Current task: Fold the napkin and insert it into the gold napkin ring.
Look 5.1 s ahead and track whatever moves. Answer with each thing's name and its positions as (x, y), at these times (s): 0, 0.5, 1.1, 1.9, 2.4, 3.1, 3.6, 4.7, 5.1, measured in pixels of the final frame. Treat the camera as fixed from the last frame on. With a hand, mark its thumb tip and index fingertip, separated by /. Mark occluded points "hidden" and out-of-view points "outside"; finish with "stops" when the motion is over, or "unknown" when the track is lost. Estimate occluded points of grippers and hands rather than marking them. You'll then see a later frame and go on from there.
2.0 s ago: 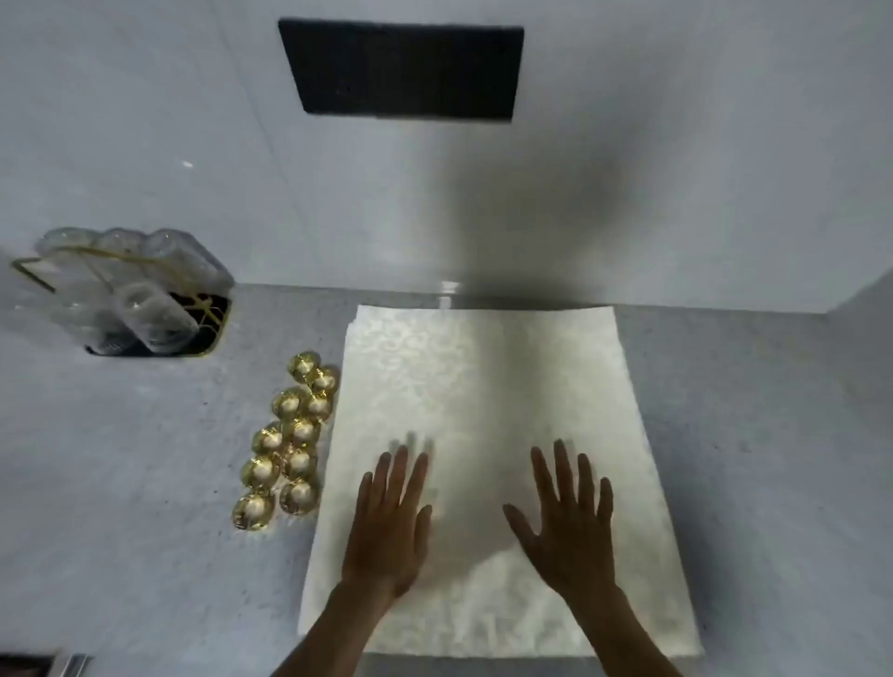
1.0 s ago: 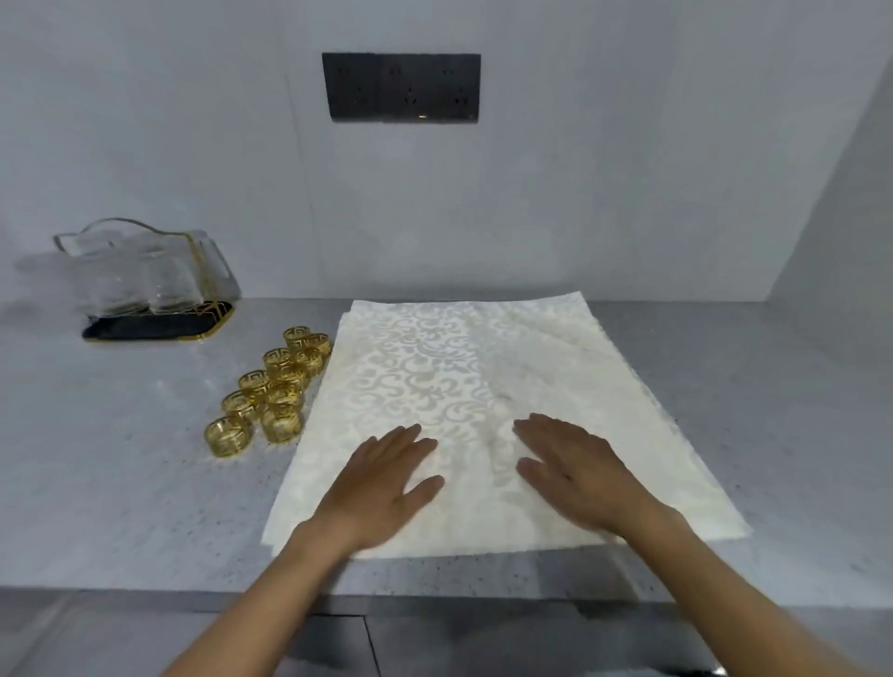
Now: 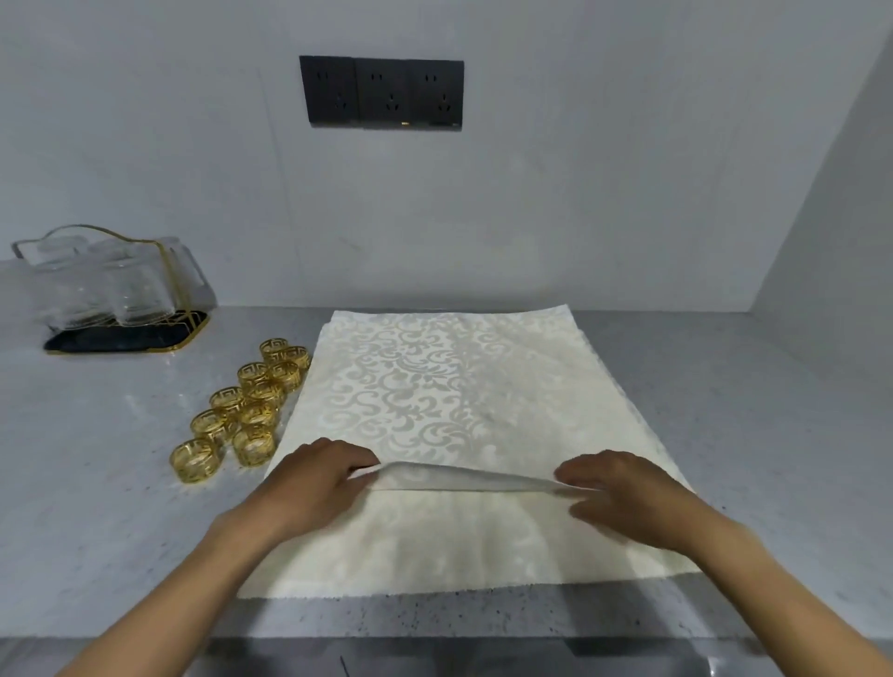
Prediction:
cream patterned cloth napkin: (467, 412) (469, 478) (471, 428) (472, 447) (465, 449) (462, 440) (462, 438) (476, 439) (471, 436)
left hand: (378, 470)/(365, 489) (299, 541)/(299, 542) (392, 433)/(392, 398) (367, 399)/(369, 412) (331, 385)/(329, 389) (344, 371)/(334, 388) (366, 490)/(353, 447) (328, 393)/(336, 378) (315, 394)/(324, 377)
right hand: (571, 495)/(563, 491) (679, 530)/(679, 533) (569, 419)/(574, 376) (563, 403)/(545, 398) (568, 385)/(561, 389) (571, 381)/(572, 372) (486, 489)/(496, 447) (409, 506)/(406, 468) (407, 507)/(407, 471)

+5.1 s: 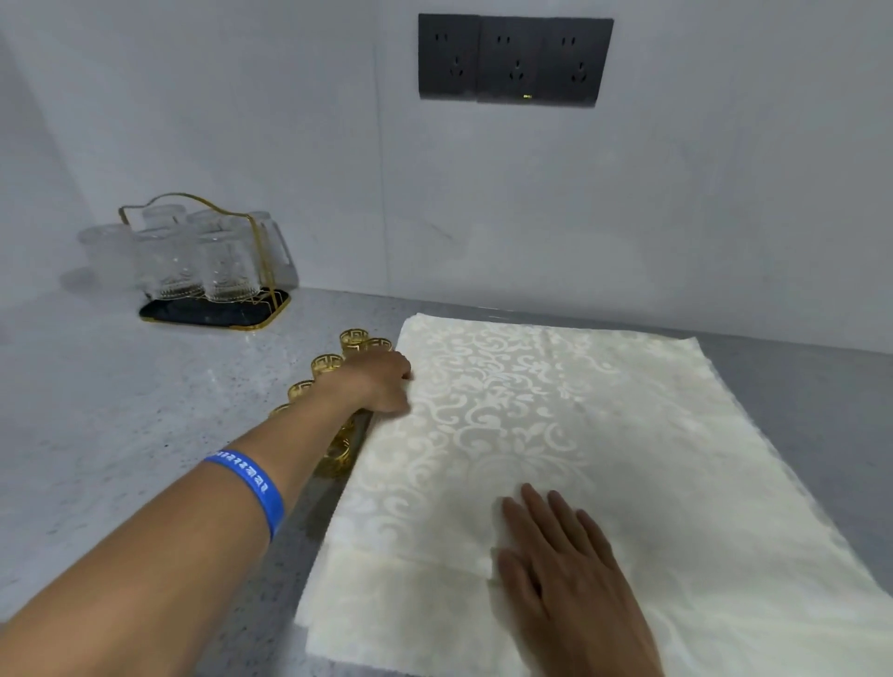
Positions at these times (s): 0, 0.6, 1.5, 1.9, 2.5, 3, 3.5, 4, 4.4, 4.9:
cream patterned cloth napkin: (572, 475) (616, 502) (581, 505) (588, 508) (595, 491) (571, 491) (581, 495) (589, 516) (589, 509) (593, 508)
left hand: (397, 400)/(406, 380) (537, 503)/(544, 507) (341, 553)/(349, 544) (339, 549)/(349, 555) (521, 514)/(495, 440) (538, 534)/(503, 450) (534, 522)/(519, 466) (610, 586)/(605, 510) (582, 590)/(585, 592) (559, 591)/(586, 590)
right hand: (505, 566)/(502, 515) (553, 475)/(552, 479) (580, 533)/(558, 532) (571, 538)/(559, 546) (491, 427)/(503, 392) (680, 444)/(670, 414) (706, 462)/(728, 471) (625, 561)/(617, 553) (625, 459)/(621, 434) (728, 530)/(758, 542)

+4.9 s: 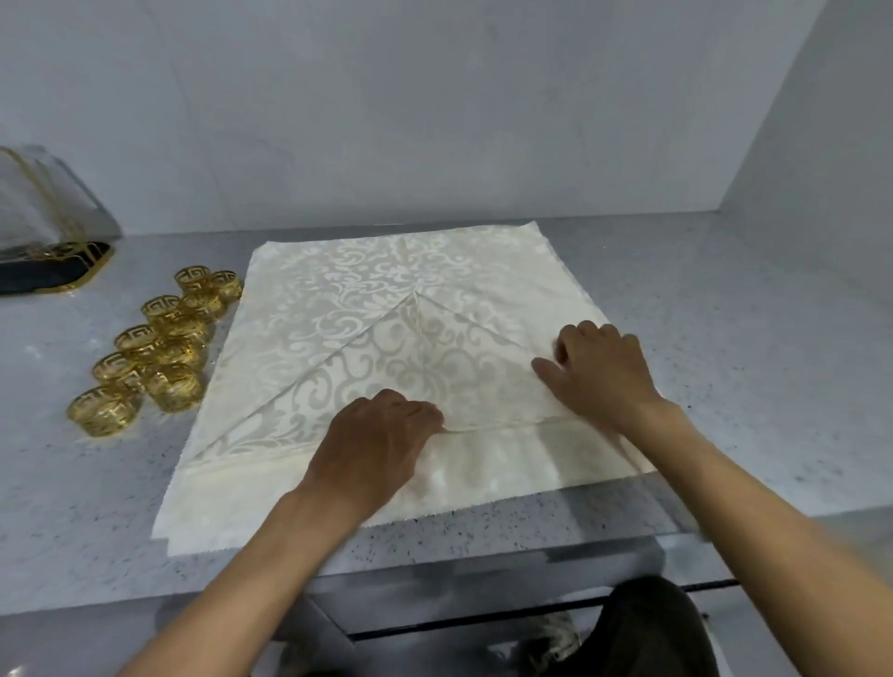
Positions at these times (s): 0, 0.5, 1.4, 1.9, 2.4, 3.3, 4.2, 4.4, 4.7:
cream patterned cloth napkin: (433, 374) (440, 411) (432, 403) (443, 392) (444, 397) (436, 404) (408, 388) (406, 387) (409, 398)
left hand: (410, 446)/(429, 438) (491, 474)/(480, 475) (326, 431)/(346, 427) (351, 394)/(342, 414) (461, 459)/(467, 436) (426, 476)/(418, 493) (423, 481)/(416, 489) (421, 441)/(421, 431) (337, 376)/(350, 369)
right hand: (542, 365)/(567, 369) (487, 425)/(489, 422) (441, 464)/(448, 483) (443, 444)/(459, 453) (491, 388)/(498, 394) (582, 376)/(563, 378) (450, 329)/(438, 328) (448, 326)/(444, 318) (464, 413)/(462, 404)

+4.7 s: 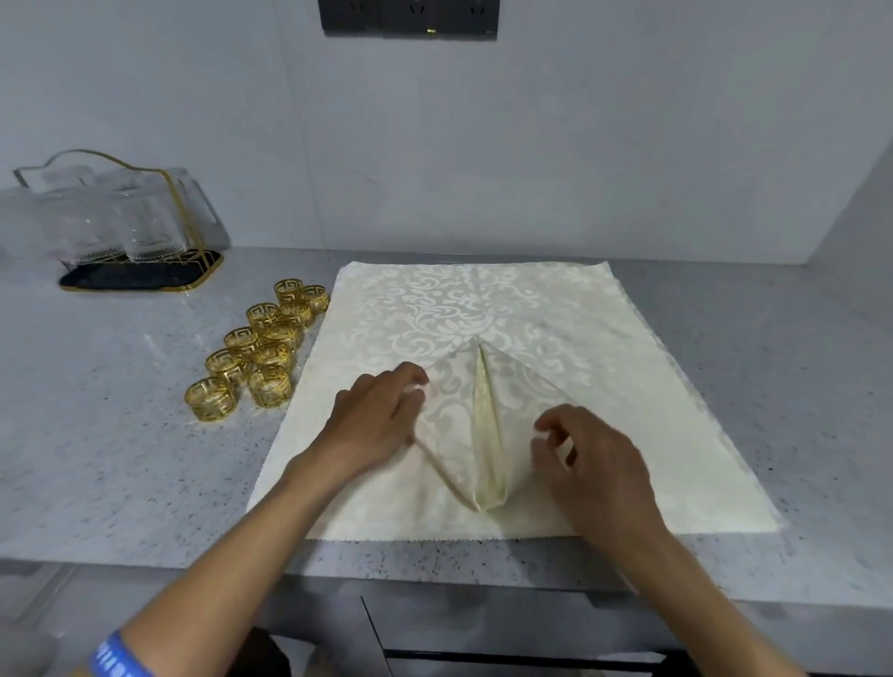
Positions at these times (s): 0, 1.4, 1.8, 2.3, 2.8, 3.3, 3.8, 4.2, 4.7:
cream patterned cloth napkin: (484, 422) (489, 448) (482, 445) (487, 439) (499, 446) (515, 470) (508, 463) (499, 452) (495, 454)
left hand: (416, 392)/(427, 387) (461, 508)/(459, 455) (432, 491)/(445, 474) (455, 446)/(438, 434) (473, 442)/(478, 441) (504, 472)/(483, 464) (483, 462)/(481, 432) (491, 465)/(489, 451) (472, 460)/(497, 462)
right hand: (535, 443)/(533, 433) (534, 490)/(532, 495) (533, 489)/(529, 496) (532, 484)/(533, 483) (532, 488)/(538, 510) (596, 530)/(546, 490) (550, 465)/(528, 466) (509, 433)/(501, 422) (519, 420)/(526, 419)

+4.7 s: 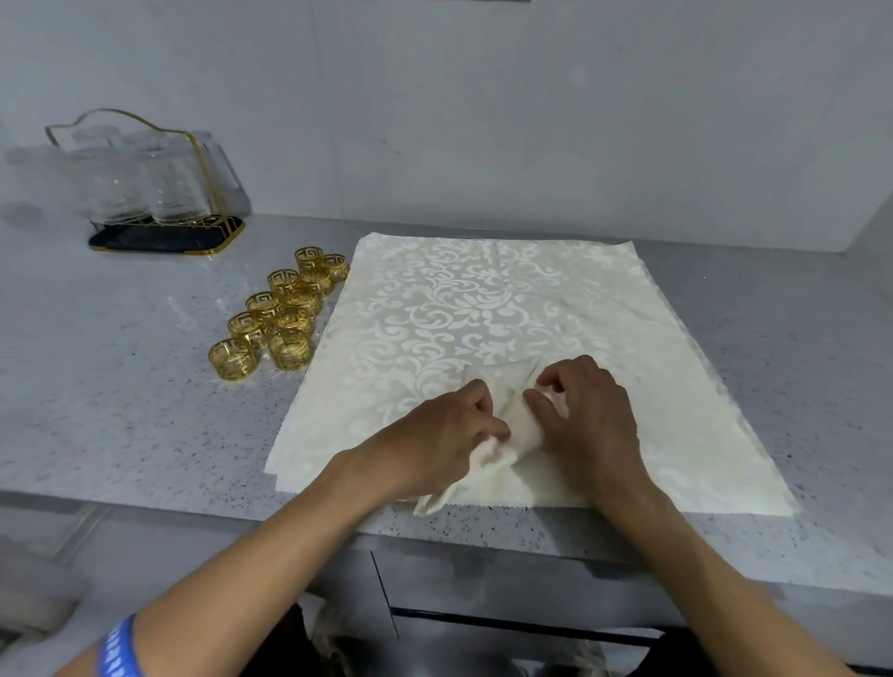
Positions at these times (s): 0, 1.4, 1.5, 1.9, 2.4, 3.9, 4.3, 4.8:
cream patterned cloth napkin: (509, 426) (537, 457) (534, 457) (516, 457) (509, 449) (538, 445) (530, 460) (537, 439)
left hand: (486, 429)/(511, 434) (523, 443)/(514, 431) (504, 441)/(501, 438) (490, 443)/(494, 444) (500, 500)/(501, 445) (548, 438)/(549, 384) (540, 442)/(542, 384) (523, 468)/(533, 424)
right hand: (534, 393)/(542, 393) (596, 448)/(602, 455) (596, 444)/(605, 452) (554, 469)/(540, 456) (548, 446)/(532, 431) (557, 436)/(540, 388) (561, 461)/(542, 419) (576, 451)/(575, 456)

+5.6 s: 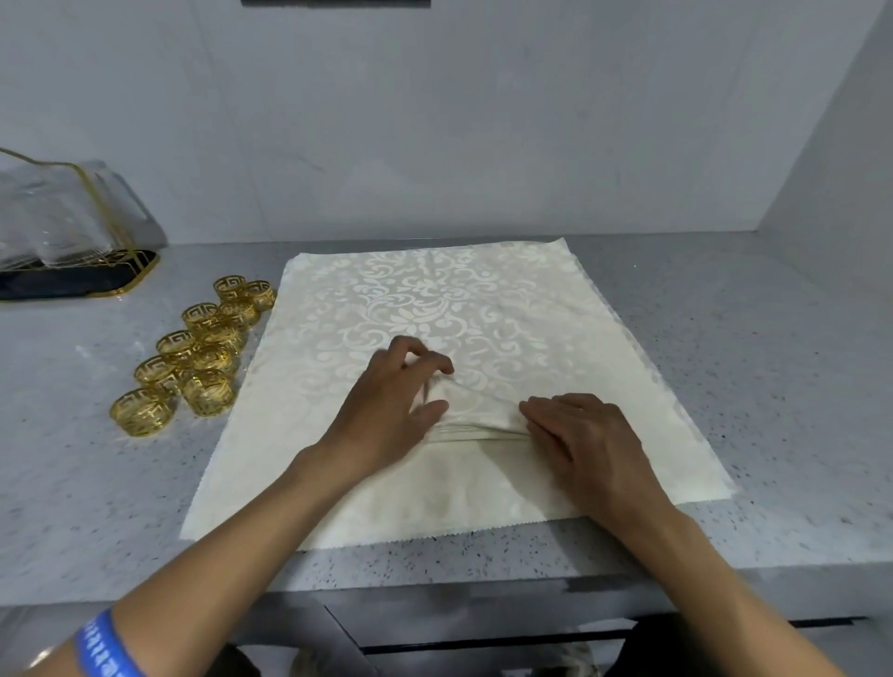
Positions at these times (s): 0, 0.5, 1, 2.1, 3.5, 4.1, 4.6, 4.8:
cream patterned cloth napkin: (472, 415) (479, 420) (472, 399) (243, 396) (421, 412) (451, 441) (451, 456) (452, 455)
gold napkin ring: (208, 392) (208, 392) (208, 392) hidden (537, 421) (504, 438) (514, 449) (524, 442)
left hand: (443, 401)/(452, 376) (451, 423)/(465, 396) (452, 400)/(438, 393) (216, 391)/(229, 397) (362, 393)/(393, 401) (400, 419)/(413, 440) (428, 424)/(480, 424) (418, 431)/(474, 434)
right hand: (536, 426)/(525, 411) (550, 439)/(530, 407) (513, 417)/(511, 400) (398, 413)/(386, 398) (544, 451)/(524, 399) (500, 468)/(487, 423) (514, 480)/(499, 431) (522, 471)/(505, 422)

